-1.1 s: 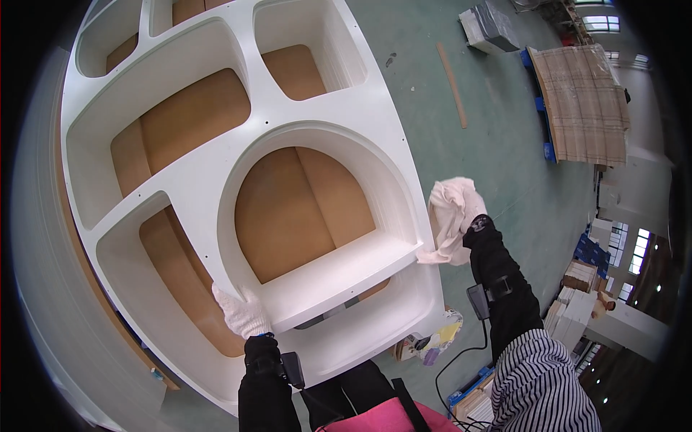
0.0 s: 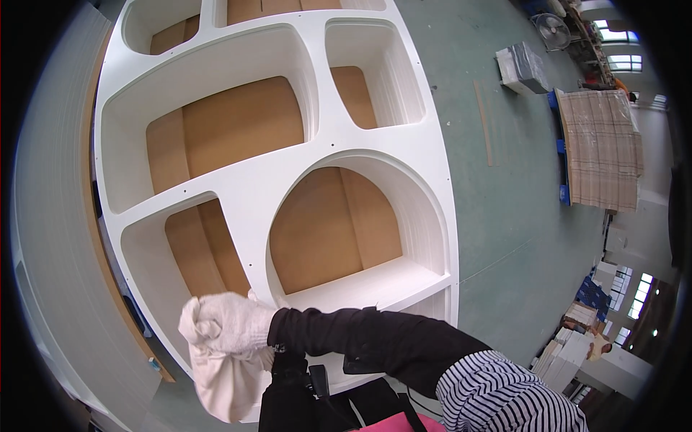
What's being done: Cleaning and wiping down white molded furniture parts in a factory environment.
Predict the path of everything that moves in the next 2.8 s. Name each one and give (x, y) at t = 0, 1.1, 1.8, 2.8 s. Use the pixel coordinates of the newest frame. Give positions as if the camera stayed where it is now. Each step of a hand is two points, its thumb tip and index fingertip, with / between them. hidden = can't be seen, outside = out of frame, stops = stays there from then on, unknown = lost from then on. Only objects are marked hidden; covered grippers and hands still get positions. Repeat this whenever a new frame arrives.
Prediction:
pale pink cleaning cloth: (220, 365) (412, 81) (340, 3) (157, 288)
left hand: (280, 311)/(261, 301) (285, 297)/(259, 287) (292, 300)/(264, 288) (304, 288)/(286, 277)
right hand: (196, 336)/(197, 327) (423, 92)/(433, 73) outside (184, 360)/(179, 354)

